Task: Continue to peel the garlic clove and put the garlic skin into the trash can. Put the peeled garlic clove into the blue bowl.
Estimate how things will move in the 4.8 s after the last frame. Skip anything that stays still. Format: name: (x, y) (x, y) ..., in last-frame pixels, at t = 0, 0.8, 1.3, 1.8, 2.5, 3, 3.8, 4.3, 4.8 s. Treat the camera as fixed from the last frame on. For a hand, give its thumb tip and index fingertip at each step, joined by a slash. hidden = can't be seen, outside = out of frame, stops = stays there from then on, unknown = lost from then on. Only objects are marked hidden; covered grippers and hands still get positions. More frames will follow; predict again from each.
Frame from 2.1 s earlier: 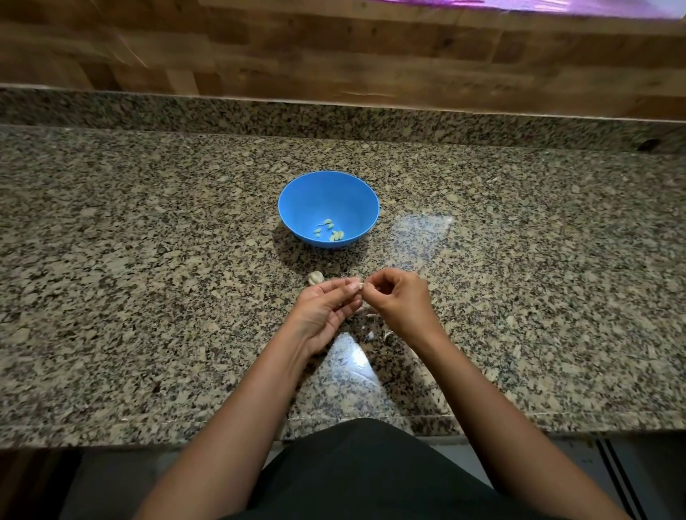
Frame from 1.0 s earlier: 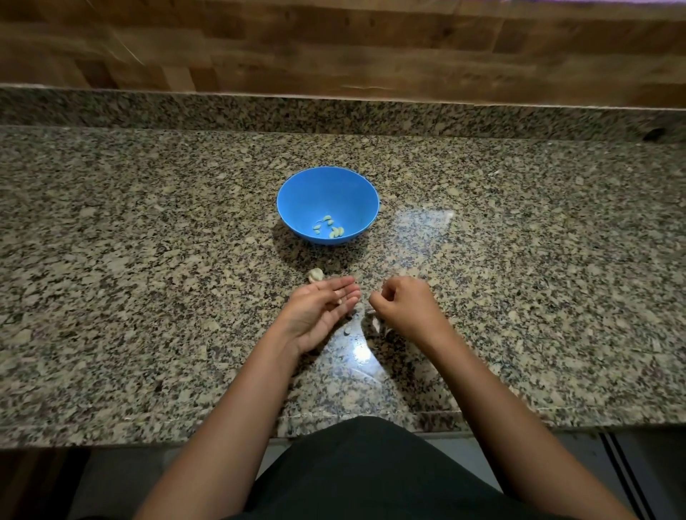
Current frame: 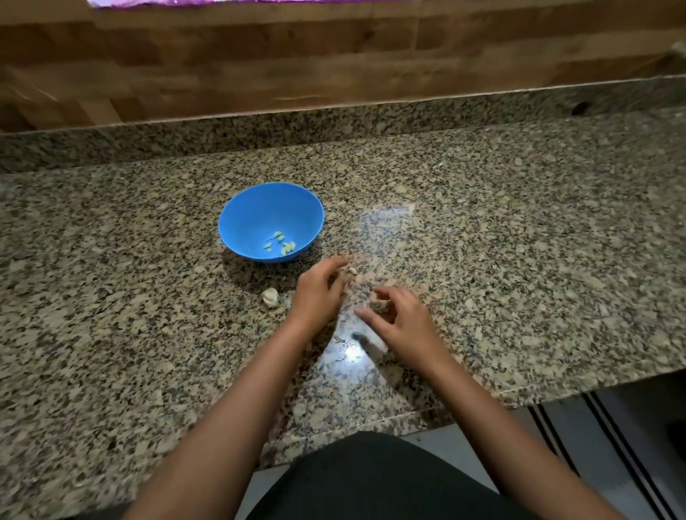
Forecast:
garlic skin pieces: hidden hidden (347, 340) (127, 481) outside outside hidden hidden hidden
left hand: (348, 274)/(348, 258) (330, 299)/(316, 268) (306, 357)/(315, 337) (122, 478)/(113, 471) outside outside outside (156, 348)/(173, 335) (333, 278)/(326, 269)
right hand: (353, 309)/(368, 283) (361, 354)/(349, 334) (354, 331)/(344, 324) (144, 473)/(129, 471) outside outside outside (184, 355)/(194, 334) (367, 267)/(369, 261)

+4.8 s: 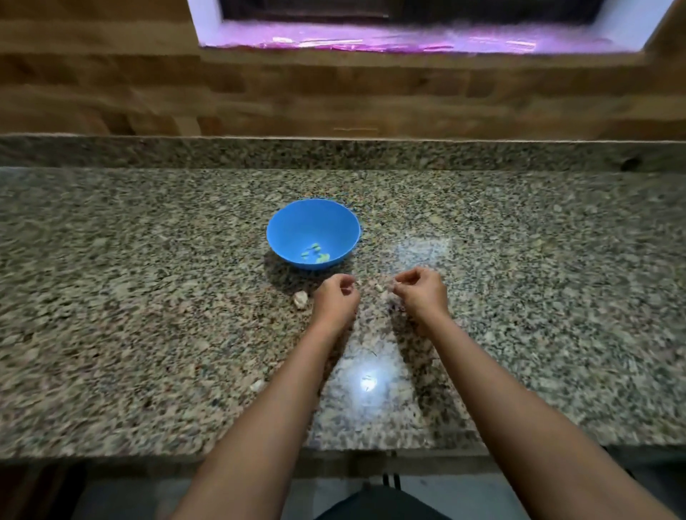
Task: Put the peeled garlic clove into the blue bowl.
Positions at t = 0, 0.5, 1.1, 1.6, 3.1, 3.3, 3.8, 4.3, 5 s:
garlic bulb: (300, 299) (300, 299) (300, 300) (300, 301) (280, 307) stops
garlic clove: (379, 287) (356, 267) (326, 240) hidden hidden hidden hidden hidden hidden
left hand: (359, 292)/(354, 282) (380, 285)/(380, 281) (319, 235)/(319, 230) (316, 304)/(301, 289) (331, 332)/(325, 302) (339, 334)/(331, 312) (337, 291)/(339, 311) (336, 287)/(342, 305) (332, 286)/(340, 305)
right hand: (392, 286)/(394, 281) (412, 277)/(407, 273) (375, 272)/(379, 265) (340, 292)/(345, 290) (346, 318)/(348, 318) (347, 316)/(346, 316) (336, 311)/(333, 312) (336, 306)/(336, 316) (334, 306)/(331, 320)

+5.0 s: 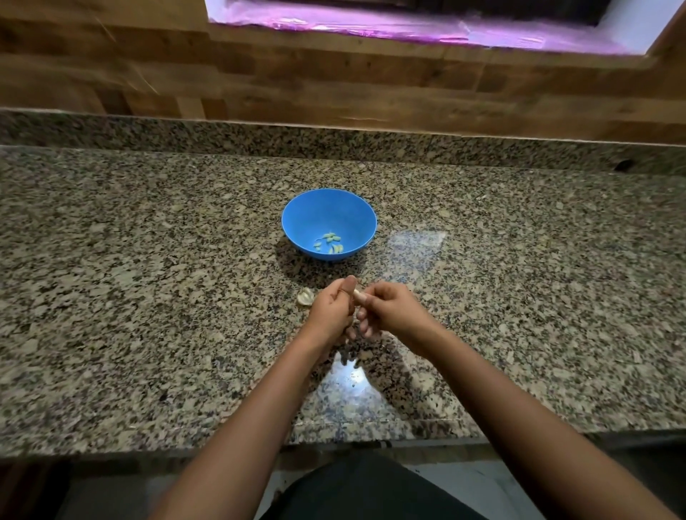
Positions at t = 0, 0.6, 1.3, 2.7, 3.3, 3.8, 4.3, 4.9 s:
left hand: (355, 276)/(363, 296) (361, 291)/(366, 284) (362, 289)/(343, 280) (364, 296)/(366, 297) (351, 294)/(359, 299) (355, 290)/(359, 293) (355, 283)/(358, 292) (349, 280)/(351, 287)
right hand: (358, 297)/(356, 311) (369, 296)/(362, 291) (370, 296)/(365, 293) (368, 303)/(365, 298) (373, 297)/(371, 294) (365, 299)/(362, 293) (366, 294)/(359, 290) (363, 300)/(372, 291)

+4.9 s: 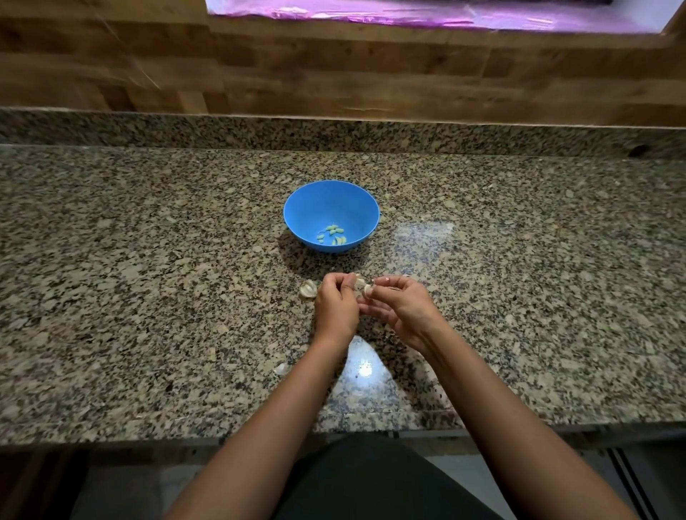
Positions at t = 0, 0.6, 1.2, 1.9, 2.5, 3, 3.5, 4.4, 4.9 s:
garlic clove: (367, 288) (372, 288) (372, 290) (372, 289) (369, 287) (393, 284) (389, 272) (384, 253) (384, 253)
garlic skin pieces: (359, 283) hidden hidden (379, 337) (379, 337) hidden hidden hidden (349, 335)
left hand: (352, 271)/(353, 278) (348, 291)/(350, 287) (368, 292)/(369, 290) (367, 290)/(369, 289) (368, 286)/(368, 287) (362, 298)/(360, 295) (372, 273)/(378, 268) (368, 319)/(372, 302) (322, 333)/(322, 322)
right hand: (366, 291)/(374, 282) (372, 295)/(369, 286) (372, 295)/(381, 285) (374, 288)/(384, 276) (369, 291)/(368, 284) (398, 285)/(389, 280) (402, 252)/(401, 254) (398, 315)/(392, 299) (348, 333)/(343, 329)

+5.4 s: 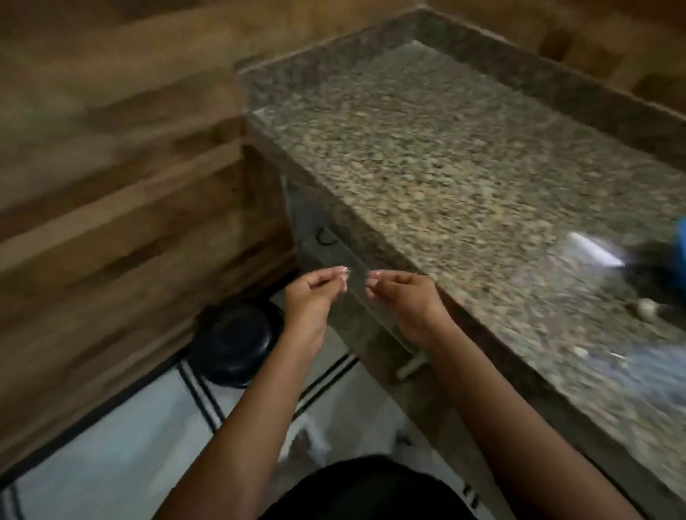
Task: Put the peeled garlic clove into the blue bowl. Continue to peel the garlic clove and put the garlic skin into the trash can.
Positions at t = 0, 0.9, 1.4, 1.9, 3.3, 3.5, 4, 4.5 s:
garlic bulb: (646, 309) (646, 309) (646, 309) (646, 309) (646, 309) (646, 309) (670, 321) outside
left hand: (344, 280)/(346, 271) (233, 312)/(235, 312) unknown
right hand: (369, 284)/(367, 279) (245, 304)/(239, 305) unknown

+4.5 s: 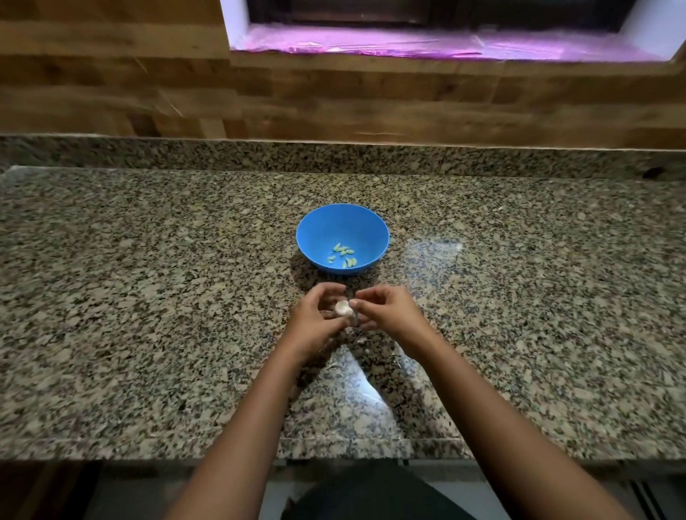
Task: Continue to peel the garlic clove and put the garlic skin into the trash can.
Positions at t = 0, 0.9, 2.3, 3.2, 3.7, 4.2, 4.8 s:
garlic bulb: (343, 309) (350, 294) (338, 305) stops
left hand: (353, 319)/(346, 289) (343, 294)/(345, 286) (363, 337)/(365, 320) (369, 307)/(365, 324) (363, 299)/(369, 316) (366, 320)/(371, 340) (369, 314)/(378, 330)
right hand: (350, 303)/(351, 298) (352, 294)/(348, 291) (379, 331)/(378, 330) (367, 325)/(365, 333) (365, 311)/(365, 322) (366, 334)/(364, 351) (374, 328)/(376, 340)

